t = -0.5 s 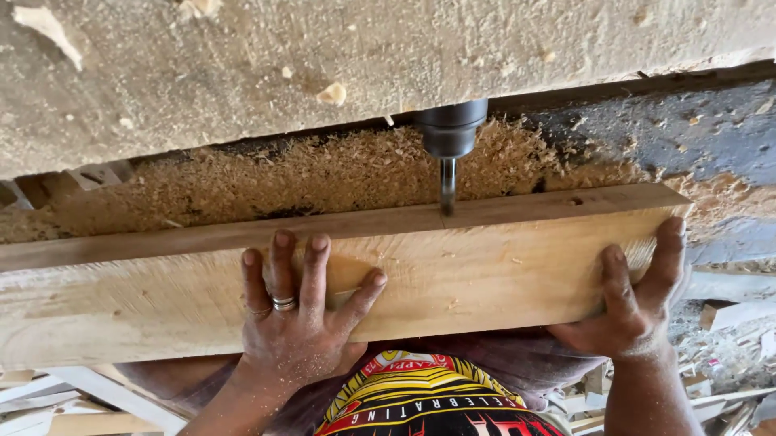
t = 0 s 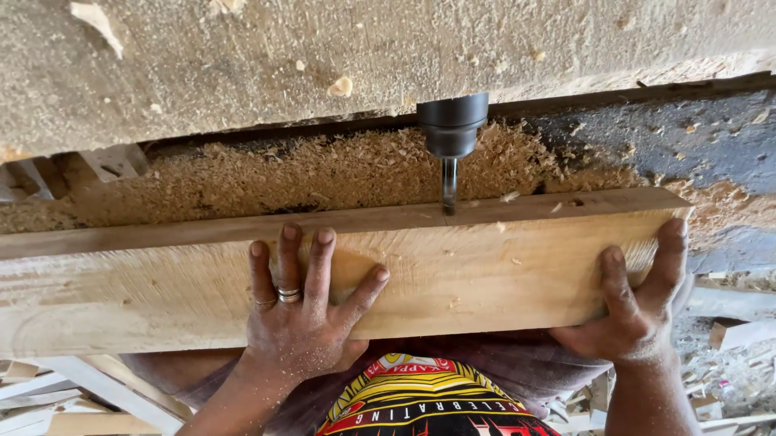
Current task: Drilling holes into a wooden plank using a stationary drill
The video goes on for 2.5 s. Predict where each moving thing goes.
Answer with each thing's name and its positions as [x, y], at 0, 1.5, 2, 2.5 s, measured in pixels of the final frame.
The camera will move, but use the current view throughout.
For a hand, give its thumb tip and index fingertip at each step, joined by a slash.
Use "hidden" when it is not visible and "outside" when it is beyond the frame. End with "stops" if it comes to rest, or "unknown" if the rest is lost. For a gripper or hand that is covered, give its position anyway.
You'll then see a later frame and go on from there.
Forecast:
long wooden plank: [354, 274] [299, 293] [301, 273] [298, 270]
left hand: [372, 301]/[386, 264] [366, 325]/[379, 224] [360, 313]/[390, 209] [365, 312]/[390, 207]
right hand: [547, 288]/[610, 242] [570, 309]/[651, 238] [586, 285]/[661, 212] [573, 276]/[651, 195]

